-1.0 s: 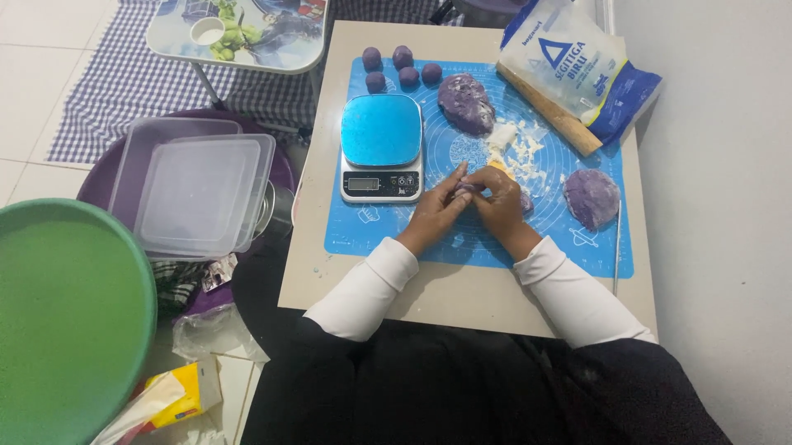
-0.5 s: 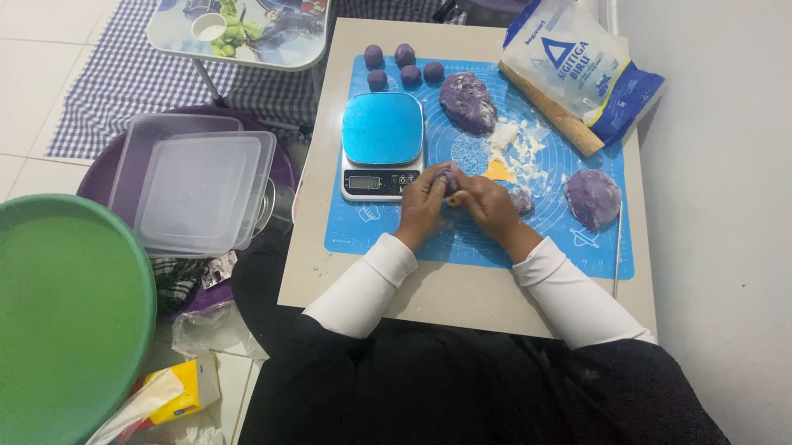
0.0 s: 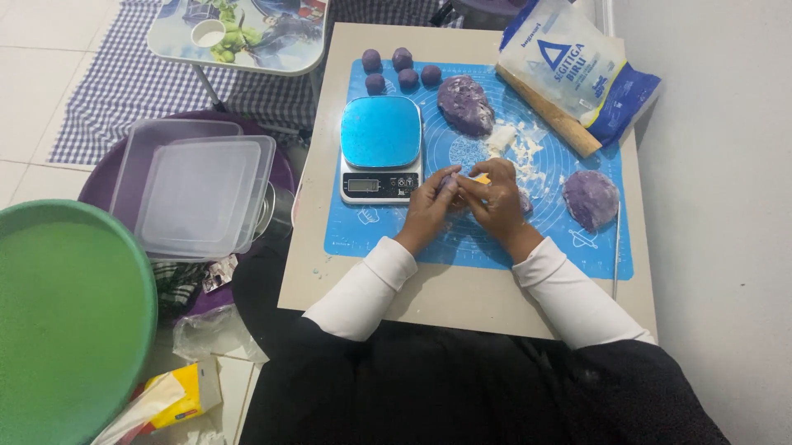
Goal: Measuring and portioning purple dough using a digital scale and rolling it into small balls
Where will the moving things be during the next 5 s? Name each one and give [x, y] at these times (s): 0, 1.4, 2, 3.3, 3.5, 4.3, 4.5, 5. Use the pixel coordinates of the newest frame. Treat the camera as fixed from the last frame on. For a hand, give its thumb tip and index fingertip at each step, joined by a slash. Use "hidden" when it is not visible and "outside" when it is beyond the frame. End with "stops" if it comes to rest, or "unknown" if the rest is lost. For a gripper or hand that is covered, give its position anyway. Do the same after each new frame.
small purple dough ball: [450, 182] [443, 191] [455, 198] [466, 185] [484, 178] [463, 179] [458, 186] [451, 186]
left hand: [452, 182]/[462, 166] [441, 173]/[450, 181] [449, 183]/[470, 177] [460, 194]/[469, 173] [458, 188]/[461, 166] [463, 192]/[463, 167] [469, 196]/[464, 166] [459, 186]/[463, 176]
right hand: [459, 186]/[456, 179] [504, 166]/[502, 166] [454, 190]/[458, 182] [466, 180]/[459, 176] [489, 167]/[478, 165] [463, 185]/[466, 179] [459, 189]/[459, 187] [451, 203]/[459, 166]

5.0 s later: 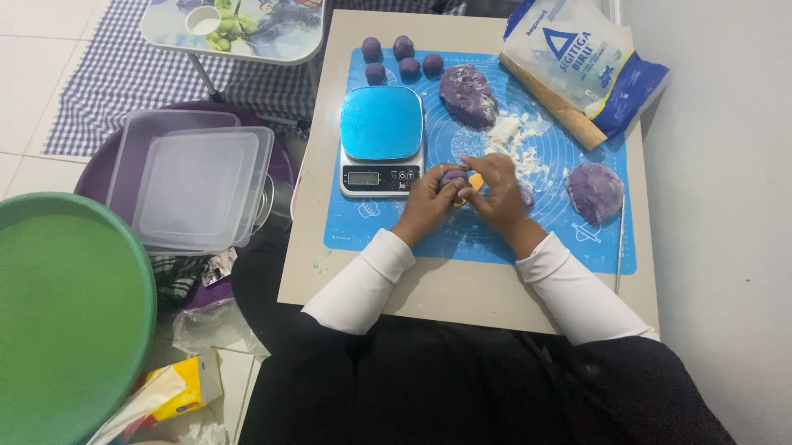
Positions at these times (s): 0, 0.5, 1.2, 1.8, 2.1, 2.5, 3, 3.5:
small purple dough ball: [453, 180] [466, 184] [451, 175] [454, 175] [455, 178] [462, 179] [446, 171] [438, 166]
left hand: [462, 180]/[466, 169] [475, 195]/[472, 166] [453, 173]/[454, 160] [456, 174]/[460, 163] [457, 178]/[464, 165] [473, 188]/[471, 166] [446, 170]/[453, 164] [439, 166]/[445, 157]
right hand: [453, 197]/[462, 160] [468, 178]/[463, 170] [466, 178]/[470, 175] [467, 178]/[475, 179] [458, 188]/[484, 183] [465, 176]/[472, 174] [471, 173]/[472, 162] [469, 175]/[467, 183]

